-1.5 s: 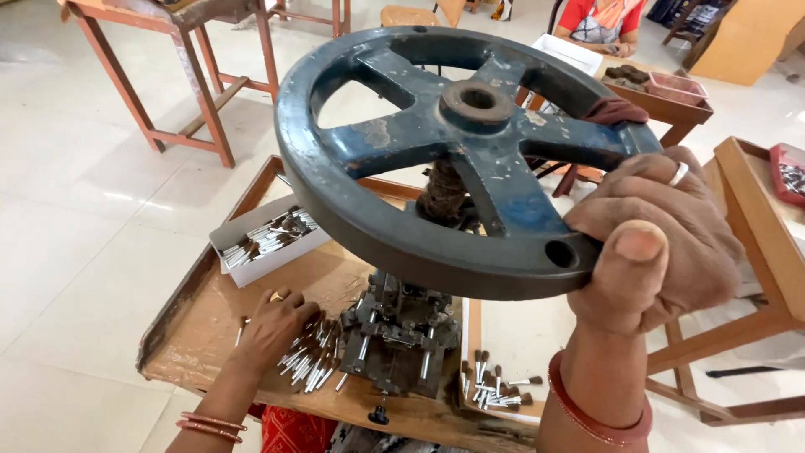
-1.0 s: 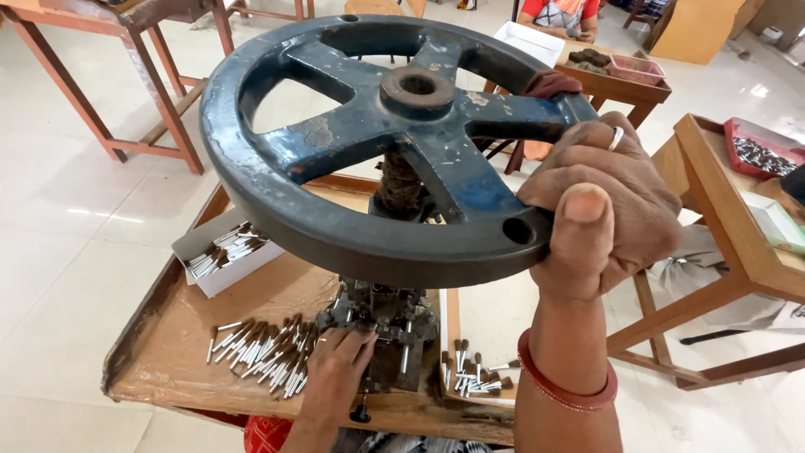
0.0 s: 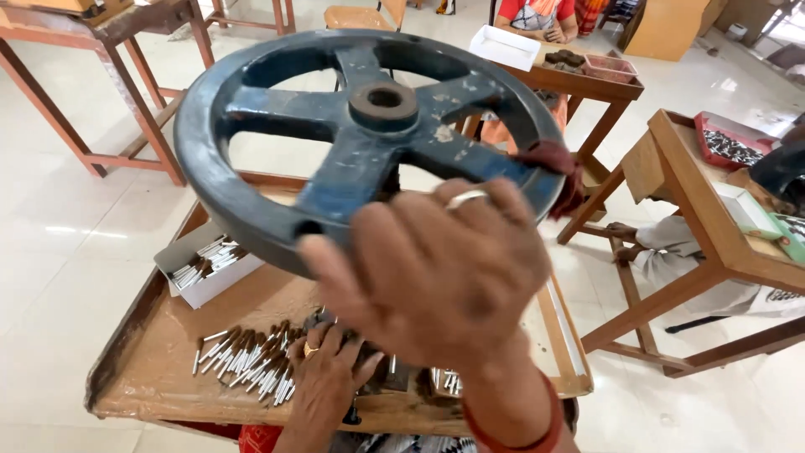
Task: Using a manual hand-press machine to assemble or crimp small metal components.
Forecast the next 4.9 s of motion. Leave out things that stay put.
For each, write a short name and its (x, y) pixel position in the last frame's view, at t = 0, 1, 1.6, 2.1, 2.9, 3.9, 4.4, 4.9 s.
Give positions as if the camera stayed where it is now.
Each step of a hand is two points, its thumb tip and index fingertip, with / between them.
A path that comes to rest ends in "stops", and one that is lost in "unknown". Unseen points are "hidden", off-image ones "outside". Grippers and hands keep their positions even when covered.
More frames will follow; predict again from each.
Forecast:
blue press handwheel: (380, 123) (373, 131) (378, 122) (382, 121) (372, 126) (374, 124) (381, 121) (358, 137)
small brush with metal ferrule: (197, 355) (195, 352) (358, 332) (370, 334) hidden hidden hidden hidden
small brush with metal ferrule: hidden hidden (192, 360) (192, 360) (192, 360) (352, 338) (369, 336) hidden
left hand: (376, 361)/(367, 327) (191, 369)/(185, 367) (363, 344)/(357, 339) (376, 373)/(365, 332) (397, 360)/(414, 340) (358, 350)/(353, 343) (374, 379)/(362, 336) (372, 365)/(363, 338)
right hand: (317, 236)/(381, 261) (514, 196)/(487, 208) (528, 194)/(484, 203) (523, 195)/(482, 202) (558, 178)/(510, 200) (564, 175)/(514, 186) (570, 178)/(516, 194) (349, 244)/(392, 257)

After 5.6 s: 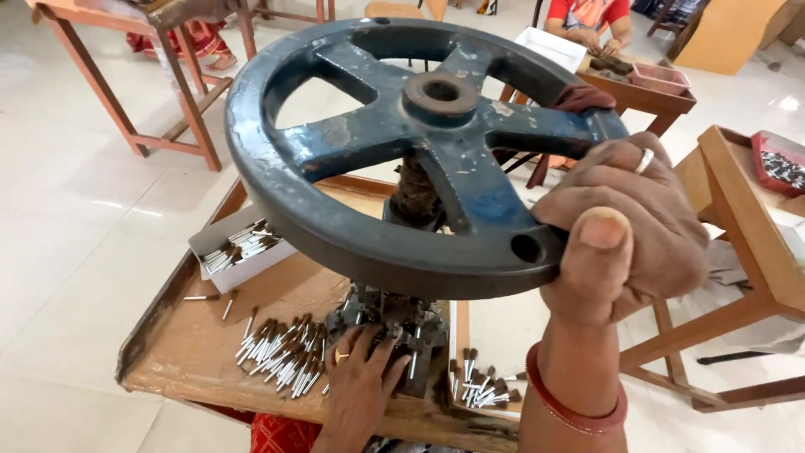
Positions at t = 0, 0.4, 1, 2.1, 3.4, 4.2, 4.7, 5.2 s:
blue press handwheel: (435, 121) (441, 121) (432, 127) (427, 113) (423, 136) (426, 123) (423, 124) (438, 109)
small brush with metal ferrule: (201, 298) (201, 298) (201, 298) (282, 331) hidden hidden hidden hidden
small brush with metal ferrule: (229, 305) (229, 305) (229, 305) (229, 305) (229, 305) (229, 305) (256, 317) (379, 333)
left hand: (407, 359)/(403, 337) (389, 343)/(391, 336) (441, 373)/(447, 351) (274, 341)/(270, 332) (388, 363)/(385, 342) (369, 353)/(370, 355) (250, 334)/(242, 329) (389, 350)/(372, 330)
right hand: (612, 224)/(544, 211) (603, 194)/(539, 205) (590, 194)/(540, 202) (602, 210)/(543, 199) (290, 182)/(369, 245) (597, 208)/(544, 212) (605, 206)/(544, 197) (659, 166)/(573, 189)

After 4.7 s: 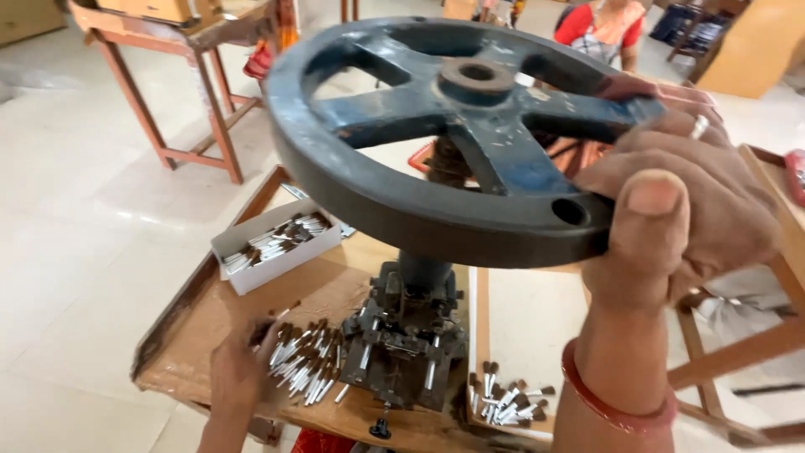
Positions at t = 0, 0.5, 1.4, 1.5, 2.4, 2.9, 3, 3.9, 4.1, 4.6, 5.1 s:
blue press handwheel: (472, 107) (487, 92) (460, 100) (450, 94) (473, 101) (494, 99) (497, 104) (477, 123) (474, 108) (464, 97) (481, 94)
small brush with metal ferrule: (284, 312) (410, 330) hidden hidden hidden hidden hidden hidden hidden hidden hidden
small brush with metal ferrule: (269, 318) (269, 318) (269, 318) (269, 318) (263, 310) (408, 337) (413, 339) hidden hidden hidden hidden
left hand: (277, 329)/(269, 325) (414, 351)/(397, 330) (412, 355)/(407, 338) (419, 362)/(426, 345) (257, 327)/(253, 325) (405, 350)/(399, 339) (410, 346)/(396, 338) (412, 366)/(407, 334) (416, 361)/(409, 344) (411, 373)/(412, 360) (436, 358)/(431, 329)
right hand: (661, 176)/(589, 182) (716, 139)/(618, 174) (571, 178)/(539, 210) (637, 152)/(584, 197) (674, 165)/(588, 189) (691, 166)/(608, 178) (694, 159)/(598, 181) (391, 147)/(435, 210) (679, 172)/(603, 197) (669, 149)/(603, 173) (711, 115)/(618, 164)

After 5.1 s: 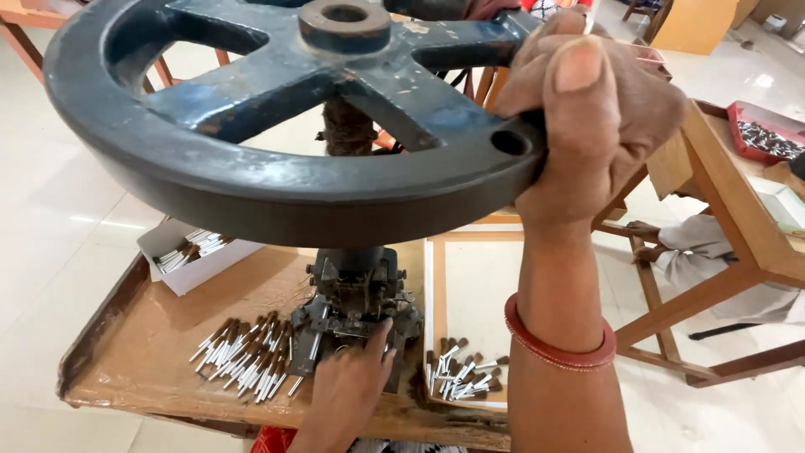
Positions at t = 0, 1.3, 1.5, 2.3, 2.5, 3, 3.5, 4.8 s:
blue press handwheel: (346, 60) (367, 77) (372, 82) (352, 55) (364, 65) (360, 65) (367, 63) (356, 77)
small brush with metal ferrule: hidden hidden hidden (269, 358) (351, 334) (362, 330) (370, 337) hidden
left hand: (392, 352)/(387, 322) (423, 358)/(408, 323) (390, 388)/(377, 371) (258, 378)/(253, 365) (343, 353)/(339, 344) (371, 378)/(356, 329) (369, 379)/(360, 334) (300, 369)/(297, 356)
right hand: (582, 60)/(515, 129) (559, 73)/(506, 144) (566, 90)/(515, 153) (618, 96)/(564, 97) (630, 71)/(560, 128) (608, 71)/(536, 128) (632, 73)/(548, 130) (580, 114)/(528, 147)

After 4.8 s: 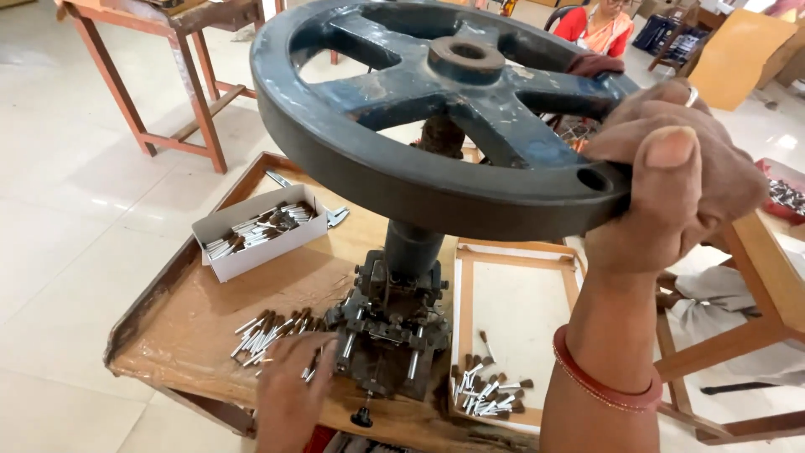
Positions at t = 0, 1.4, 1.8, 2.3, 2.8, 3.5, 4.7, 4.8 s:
blue press handwheel: (460, 86) (469, 80) (490, 92) (460, 89) (466, 88) (458, 84) (475, 99) (471, 94)
left hand: (332, 350)/(330, 337) (392, 372)/(383, 328) (392, 355)/(389, 333) (446, 379)/(462, 361) (240, 329)/(238, 331) (249, 317)/(244, 318) (392, 362)/(387, 336) (387, 359)/(388, 339)
right hand: (671, 139)/(602, 165) (693, 116)/(614, 156) (364, 119)/(428, 207) (688, 153)/(597, 171) (653, 145)/(584, 173) (652, 133)/(584, 173) (405, 153)/(438, 205) (296, 94)/(374, 188)

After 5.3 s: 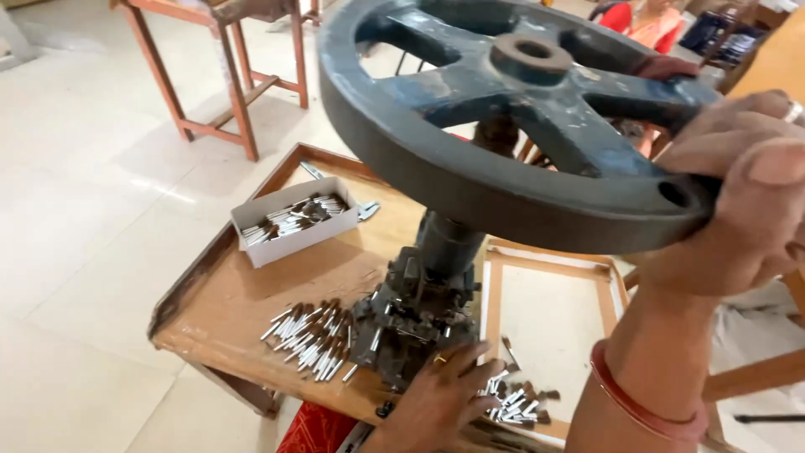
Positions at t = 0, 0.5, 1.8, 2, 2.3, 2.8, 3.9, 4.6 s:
blue press handwheel: (523, 86) (517, 90) (520, 92) (523, 86) (535, 101) (512, 91) (513, 89) (522, 97)
small brush with metal ferrule: hidden (285, 322) (419, 326) (421, 332) hidden hidden hidden hidden
left hand: (495, 400)/(497, 366) (276, 338)/(274, 334) (424, 367)/(408, 319) (418, 373)/(409, 329) (411, 368)/(411, 341) (485, 389)/(501, 365) (408, 343)/(402, 333) (412, 359)/(412, 334)
right hand: (745, 163)/(668, 183) (736, 133)/(665, 163) (779, 148)/(685, 159) (763, 146)/(680, 155) (361, 123)/(424, 188) (744, 158)/(652, 182) (803, 144)/(704, 157) (542, 152)/(543, 216)

